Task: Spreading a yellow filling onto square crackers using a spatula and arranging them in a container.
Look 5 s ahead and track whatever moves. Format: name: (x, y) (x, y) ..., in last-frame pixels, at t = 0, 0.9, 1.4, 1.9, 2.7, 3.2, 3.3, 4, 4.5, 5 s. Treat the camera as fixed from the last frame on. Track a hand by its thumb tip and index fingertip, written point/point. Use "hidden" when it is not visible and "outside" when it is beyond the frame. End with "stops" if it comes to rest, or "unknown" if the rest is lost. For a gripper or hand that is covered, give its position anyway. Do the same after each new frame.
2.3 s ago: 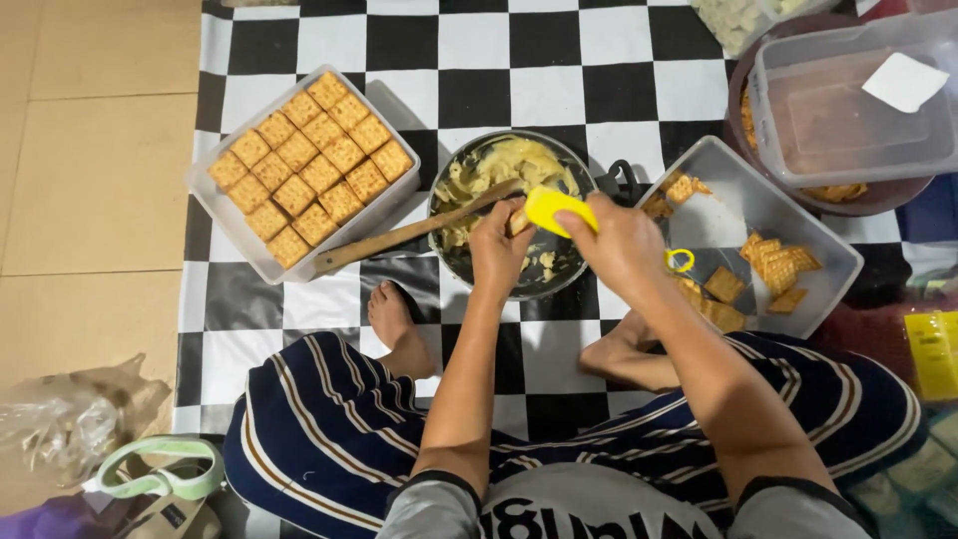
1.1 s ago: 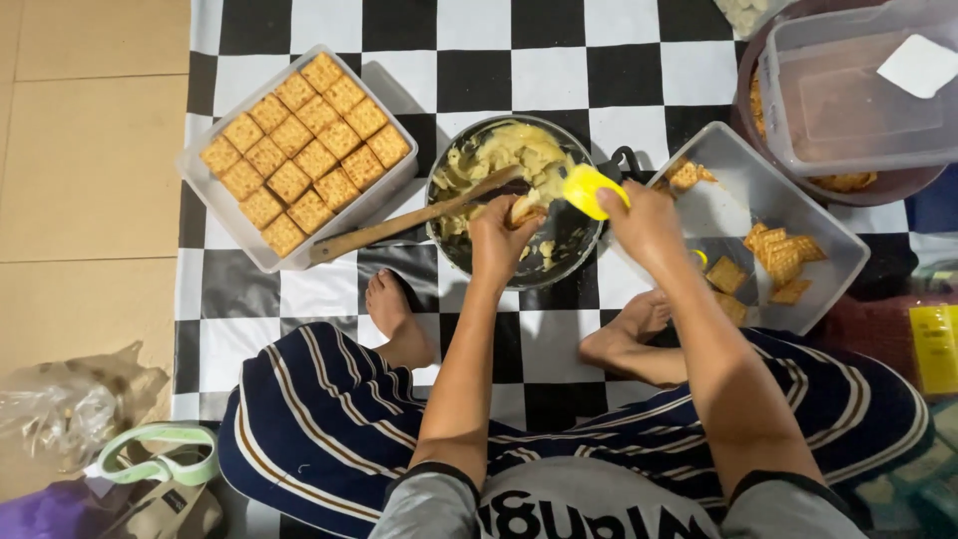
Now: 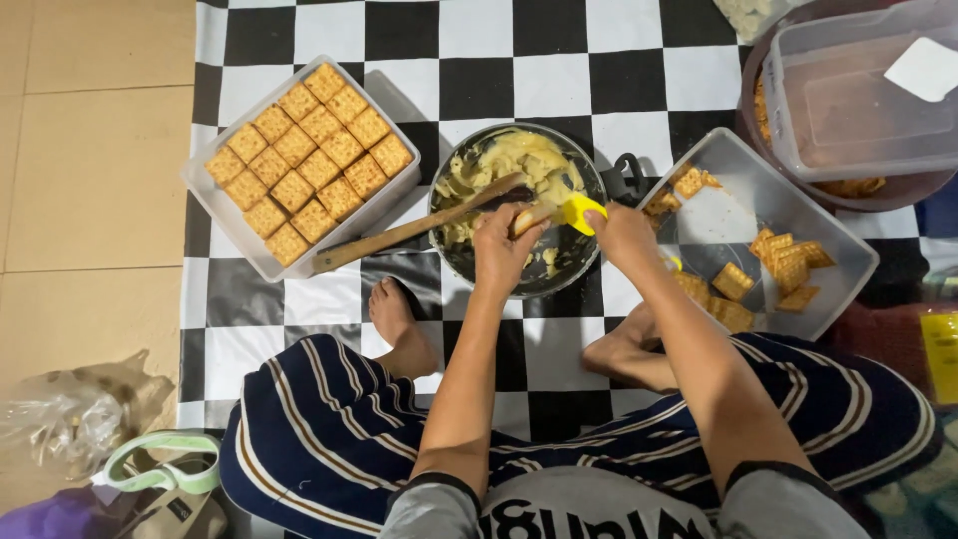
yellow spatula: (594, 220) (571, 216) (607, 250) (584, 212) (583, 214) (606, 254) (621, 258) (595, 212) (637, 249) (569, 217)
filled square cracker sandwich: (530, 219) (521, 221) (503, 216) (524, 217) (528, 218) (518, 210) (520, 210) (532, 213) (523, 218) (522, 218)
left hand: (547, 225)/(533, 212) (538, 227)/(527, 214) (514, 216)/(490, 213) (540, 230)/(528, 210) (540, 229)/(533, 206) (535, 216)/(516, 200) (534, 217)/(520, 204) (543, 222)/(531, 206) (544, 228)/(511, 194) (541, 226)/(529, 204)
right hand: (583, 214)/(601, 223) (556, 211)/(574, 211) (602, 247)/(614, 259) (570, 203)/(590, 210) (573, 206)/(594, 215) (606, 250)/(613, 265) (626, 249)/(638, 261) (583, 207)/(602, 215) (636, 247)/(652, 256) (562, 210)/(580, 216)

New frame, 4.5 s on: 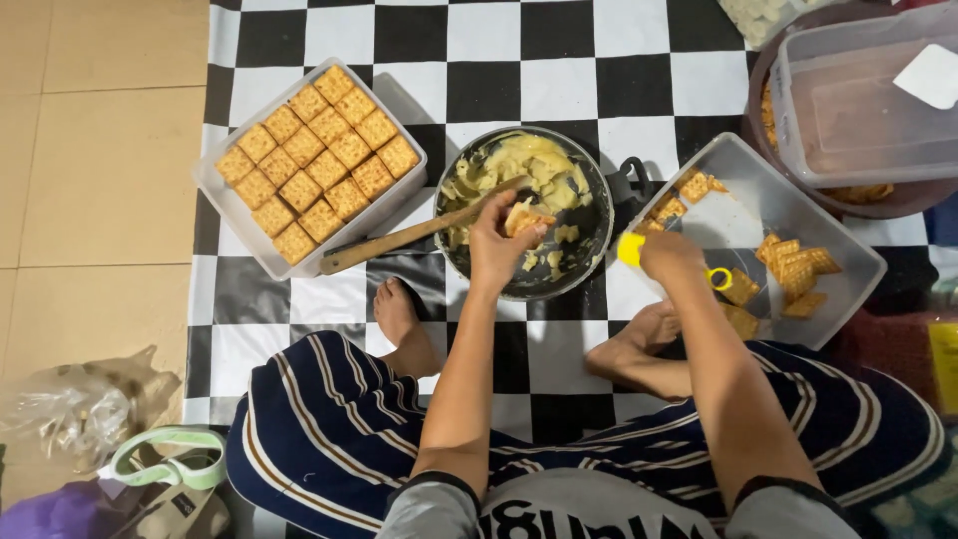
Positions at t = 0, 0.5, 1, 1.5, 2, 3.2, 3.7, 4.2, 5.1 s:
yellow spatula: (641, 253) (572, 219) (597, 218) (629, 263) (584, 205) (641, 246) (573, 198) (577, 208) (620, 254)
filled square cracker sandwich: (527, 220) (526, 220) (539, 215) (518, 206) (515, 210) (491, 200) (509, 209) (521, 213) (498, 196)
left hand: (547, 230)/(515, 196) (544, 228)/(533, 206) (555, 224)/(535, 201) (534, 215)/(514, 197) (525, 216)/(512, 201) (510, 207)/(480, 189) (526, 214)/(513, 193) (536, 219)/(527, 194) (487, 189)/(498, 190)
right hand: (640, 250)/(656, 260) (565, 212)/(583, 219) (589, 212)/(609, 218) (636, 252)/(647, 261) (573, 199)/(603, 208) (639, 240)/(644, 230) (565, 192)/(588, 204) (565, 198)/(583, 216) (625, 251)/(636, 256)

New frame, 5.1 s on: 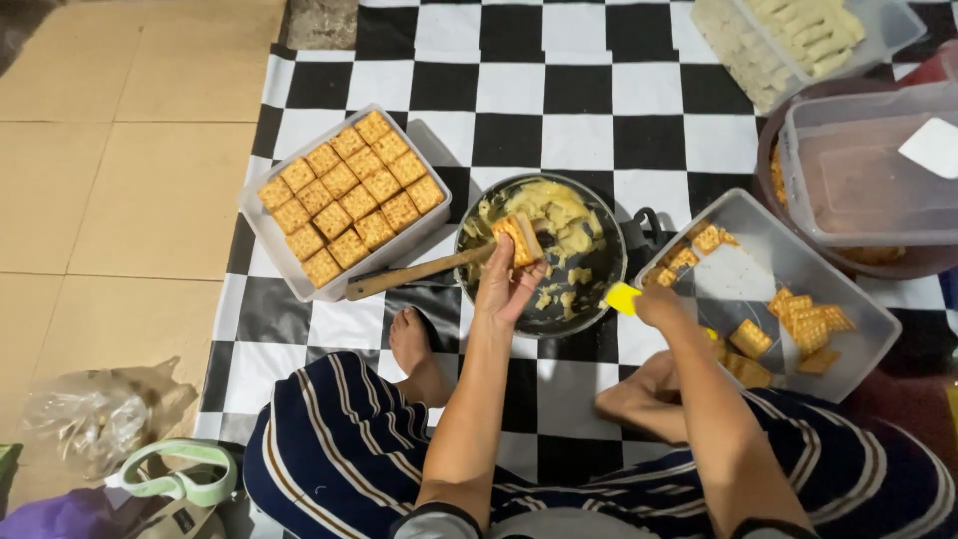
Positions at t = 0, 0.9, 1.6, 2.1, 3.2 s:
yellow spatula: (633, 302) (613, 243) (620, 263) (607, 243) (581, 245)
filled square cracker sandwich: (518, 240) (530, 248) (558, 242) (565, 263) (520, 226)
left hand: (508, 233)/(518, 235) (537, 258)/(521, 240) (555, 252)/(544, 226) (559, 255)/(559, 255) (513, 228)/(509, 218)
right hand: (638, 300)/(649, 305) (601, 238)/(619, 257) (610, 261)/(625, 272) (587, 238)/(590, 244) (557, 263)/(555, 241)

